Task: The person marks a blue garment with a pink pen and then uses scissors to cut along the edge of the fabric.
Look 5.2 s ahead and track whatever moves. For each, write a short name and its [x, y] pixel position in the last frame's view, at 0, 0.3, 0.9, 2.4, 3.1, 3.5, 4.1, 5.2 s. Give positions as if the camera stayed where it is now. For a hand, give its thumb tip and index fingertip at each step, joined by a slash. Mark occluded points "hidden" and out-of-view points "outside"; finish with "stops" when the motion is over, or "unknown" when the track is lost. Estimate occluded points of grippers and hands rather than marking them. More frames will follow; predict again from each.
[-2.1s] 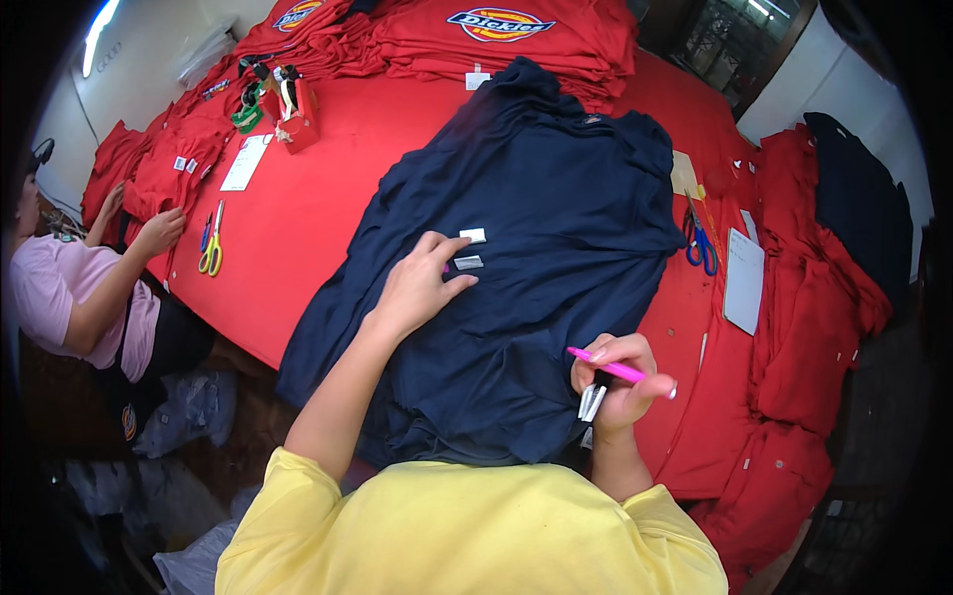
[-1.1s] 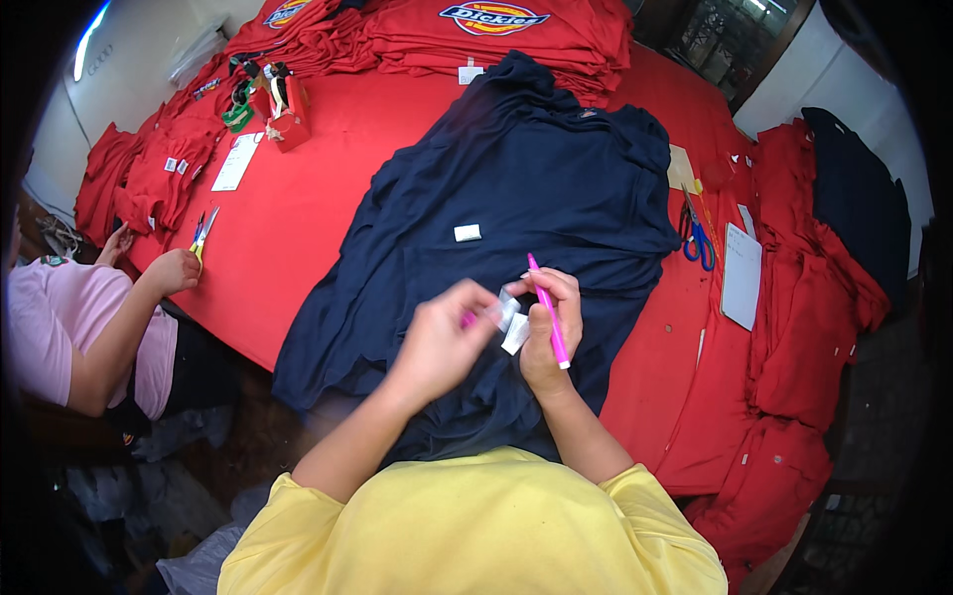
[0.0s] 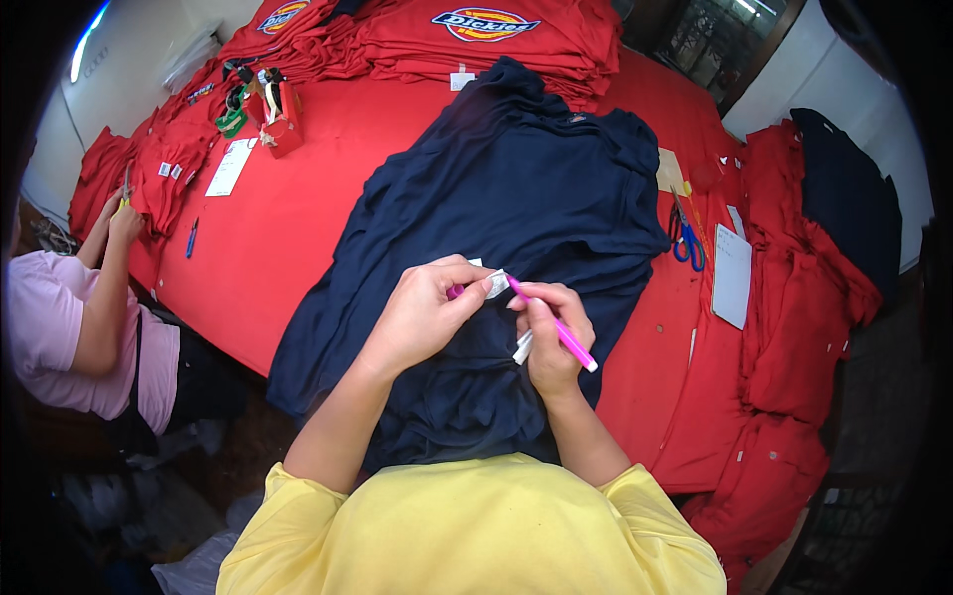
pink marker pen: [554, 323] [573, 325] [618, 388] [549, 351] [569, 368] [618, 400] [645, 416] [476, 188]
pink pen cap: [454, 292] hidden hidden [441, 263] hidden hidden hidden hidden
stack of navy blue shirts: [484, 253] [472, 260] [489, 276] [490, 271] [486, 273] [488, 282] [490, 284] [458, 278]
left hand: [485, 283]/[488, 279] [525, 361]/[530, 350] [492, 355]/[495, 348] [461, 266]/[454, 261] [500, 361]/[489, 355] [537, 391]/[547, 346] [511, 500]/[512, 459] [344, 304]/[325, 283]
right hand: [528, 304]/[525, 288] [567, 329]/[569, 288] [627, 401]/[595, 358] [530, 330]/[525, 318] [568, 372]/[553, 332] [636, 435]/[612, 361] [680, 434]/[642, 375] [453, 170]/[455, 161]

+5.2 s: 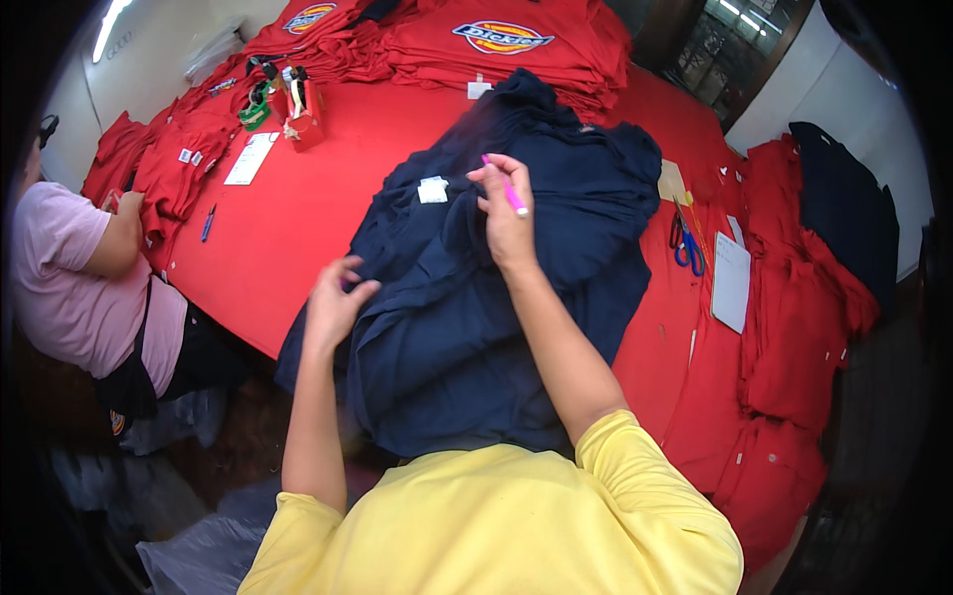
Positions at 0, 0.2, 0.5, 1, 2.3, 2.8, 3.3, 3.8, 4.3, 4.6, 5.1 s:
pink marker pen: [506, 186] [607, 248] [637, 391] [605, 424] [611, 448] [577, 397] [492, 346] [567, 341] [536, 354] [495, 308] [677, 497]
pink pen cap: hidden hidden hidden hidden hidden hidden [358, 278] hidden hidden hidden [392, 279]
stack of navy blue shirts: [484, 268] [508, 267] [509, 273] [500, 278] [523, 291] [501, 266] [482, 263] [478, 262] [470, 269] [463, 269] [475, 302]
left hand: [372, 285]/[355, 265] [464, 306]/[469, 294] [443, 273]/[435, 237] [426, 272]/[427, 255] [471, 363]/[464, 314] [409, 282]/[402, 256] [392, 279]/[374, 249] [364, 252]/[373, 252] [378, 284]/[395, 280] [398, 368]/[418, 359] [420, 281]/[417, 271]
right hand: [487, 168]/[488, 161] [601, 230]/[595, 211] [628, 375]/[633, 363] [576, 418]/[610, 402] [579, 440]/[619, 423] [545, 388]/[579, 357] [463, 346]/[481, 322] [538, 333]/[553, 311] [494, 345]/[515, 318] [454, 330]/[466, 304] [670, 487]/[673, 473]

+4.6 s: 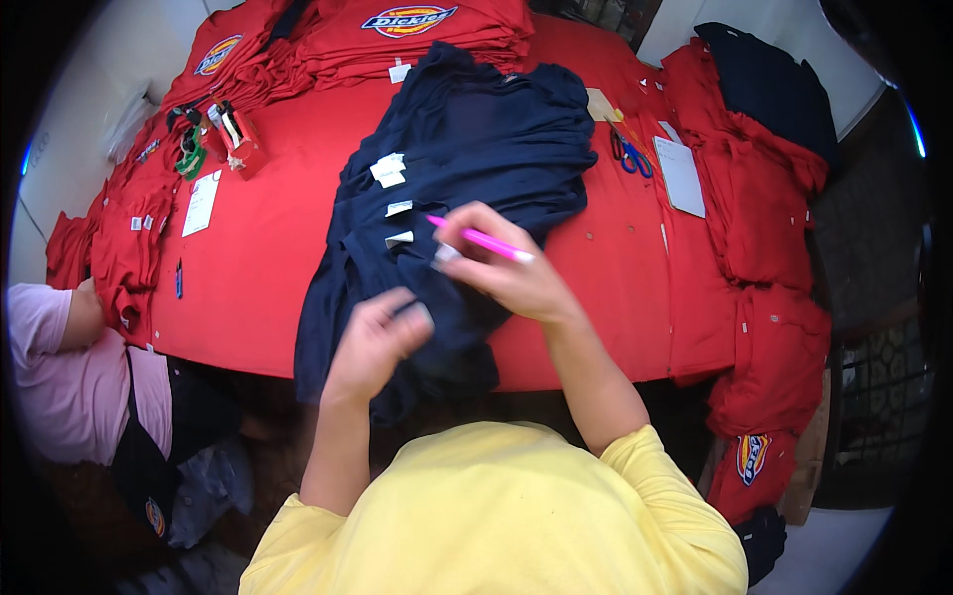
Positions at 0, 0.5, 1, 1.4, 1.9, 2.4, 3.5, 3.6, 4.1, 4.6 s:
pink marker pen: [479, 238] [700, 357] [514, 325] [697, 367] [651, 334] [701, 342] [664, 330] [665, 336] [655, 332] [647, 332]
pink pen cap: hidden [372, 260] [442, 364] hidden hidden hidden hidden hidden hidden hidden
stack of navy blue shirts: [439, 216] [452, 254] [435, 248] [451, 244] [452, 253] [453, 259] [452, 246] [451, 253] [452, 247] [462, 244]
left hand: [414, 325]/[427, 312] [398, 251]/[392, 245] [464, 352]/[471, 328] [390, 202]/[384, 205] [341, 189]/[341, 197] [553, 440]/[563, 423] [361, 227]/[354, 223] [409, 270]/[406, 267] [404, 250]/[393, 247] [367, 220]/[366, 219]
right hand: [451, 271]/[452, 245] [690, 351]/[687, 338] [490, 352]/[497, 311] [673, 365]/[681, 351] [628, 329]/[630, 313] [693, 329]/[691, 314] [651, 318]/[647, 306] [655, 323]/[651, 311] [643, 319]/[638, 307] [632, 320]/[623, 308]

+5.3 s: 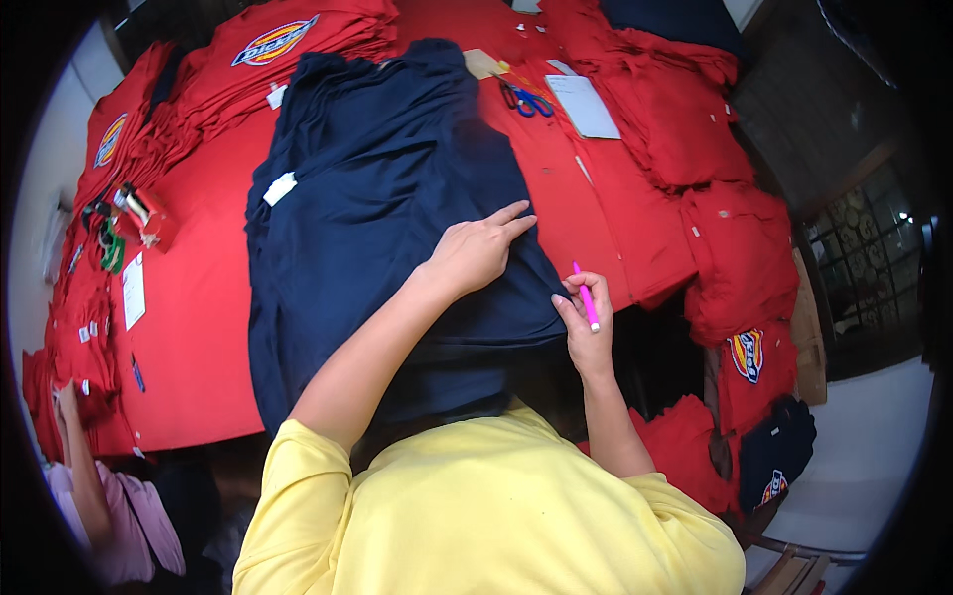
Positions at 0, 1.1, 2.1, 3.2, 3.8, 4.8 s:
pink marker pen: [587, 299] [524, 218] [506, 188] [398, 200] [401, 201] hidden
stack of navy blue shirts: [395, 231] [403, 200] [398, 206] [328, 162] [336, 162] [329, 167]
strip of masking tape: hidden hidden hidden hidden [155, 223] [195, 294]
left hand: [505, 245]/[520, 226] [520, 237]/[513, 193] [511, 211]/[505, 175] [381, 225]/[380, 226] [388, 220]/[389, 222] [388, 245]/[397, 222]
right hand: [556, 301]/[570, 281] [511, 221]/[515, 220] [502, 212]/[508, 210] [160, 206]/[170, 206] [170, 226]/[174, 227] [193, 274]/[205, 251]

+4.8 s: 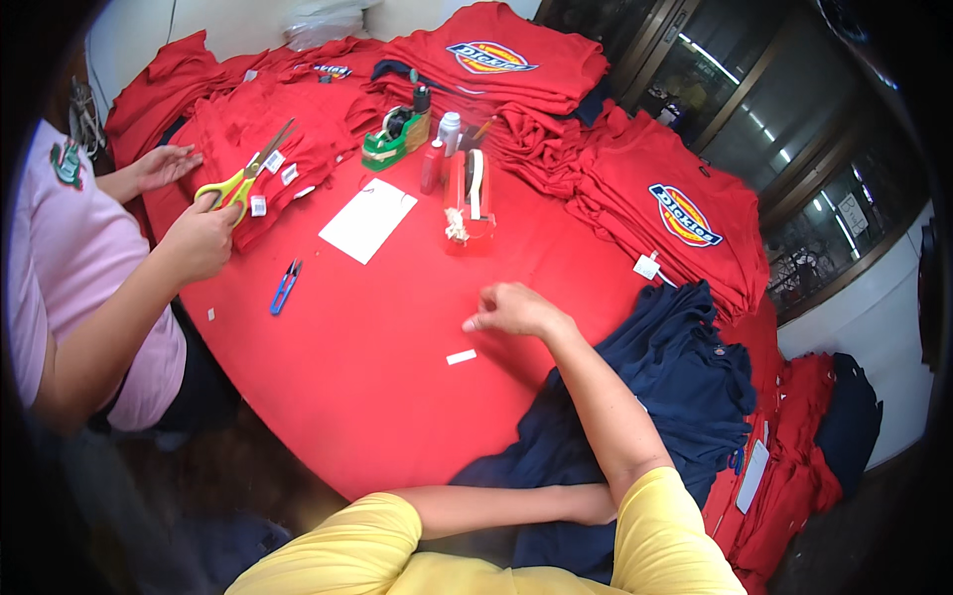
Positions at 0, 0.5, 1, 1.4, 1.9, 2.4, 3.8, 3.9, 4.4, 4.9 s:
pink marker pen: hidden hidden hidden [644, 463] [642, 444] [654, 440] hidden hidden hidden hidden
stack of navy blue shirts: [648, 409] [662, 361] [564, 424] [604, 421] [616, 455] [590, 446] [605, 434] stops
clear ballpoint pen: hidden hidden [423, 71] [592, 279] [672, 454] [657, 397] [503, 337] stops
left hand: [628, 512]/[647, 504] [631, 522]/[656, 515] [628, 512]/[650, 508] [631, 484]/[630, 488] [638, 467]/[630, 476] [629, 466]/[627, 460] [629, 489]/[635, 470] stops
right hand: [466, 328]/[489, 315] [432, 118]/[426, 107] [430, 67]/[436, 48] [606, 265]/[616, 210] [690, 448]/[692, 439] [627, 384]/[612, 374] [470, 328]/[468, 345] stops

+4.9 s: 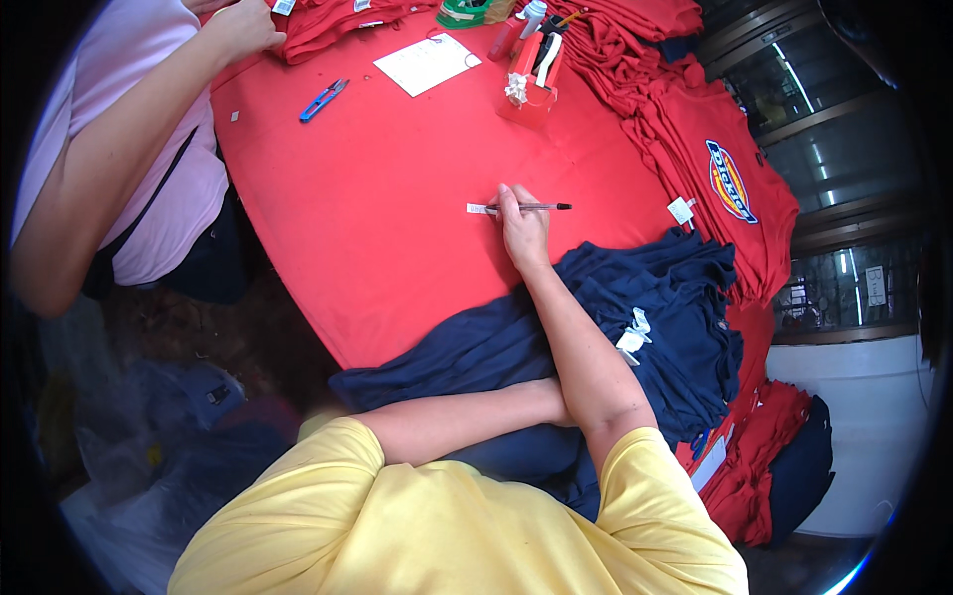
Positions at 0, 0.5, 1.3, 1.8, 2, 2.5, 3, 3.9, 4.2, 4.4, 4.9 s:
pink marker pen: hidden hidden hidden hidden hidden hidden [620, 393] [628, 366] [638, 368] [661, 357] hidden
stack of navy blue shirts: [599, 350] [599, 351] [598, 350] [598, 349] [599, 349] [602, 353] [578, 359] [592, 369] [590, 361] [584, 345] [582, 349]
clear ballpoint pen: [529, 207] [532, 205] [538, 208] [536, 209] [539, 207] [551, 207] [717, 302] [670, 398] [715, 373] [641, 256] [466, 82]
left hand: [607, 419]/[617, 405] [606, 420]/[615, 405] [600, 416]/[611, 405] [603, 417]/[611, 406] [601, 419]/[609, 407] [607, 422]/[615, 411] [616, 401]/[615, 395] [618, 396]/[620, 396] [626, 394]/[624, 395] [616, 384]/[625, 372] [623, 407]/[642, 385]
right hand: [503, 187]/[496, 207] [502, 186]/[492, 205] [510, 189]/[502, 208] [510, 191]/[501, 209] [512, 189]/[501, 207] [525, 185]/[516, 203] [703, 255]/[662, 245] [661, 369]/[640, 381] [685, 338]/[676, 339] [542, 207]/[561, 182] [502, 186]/[505, 180]

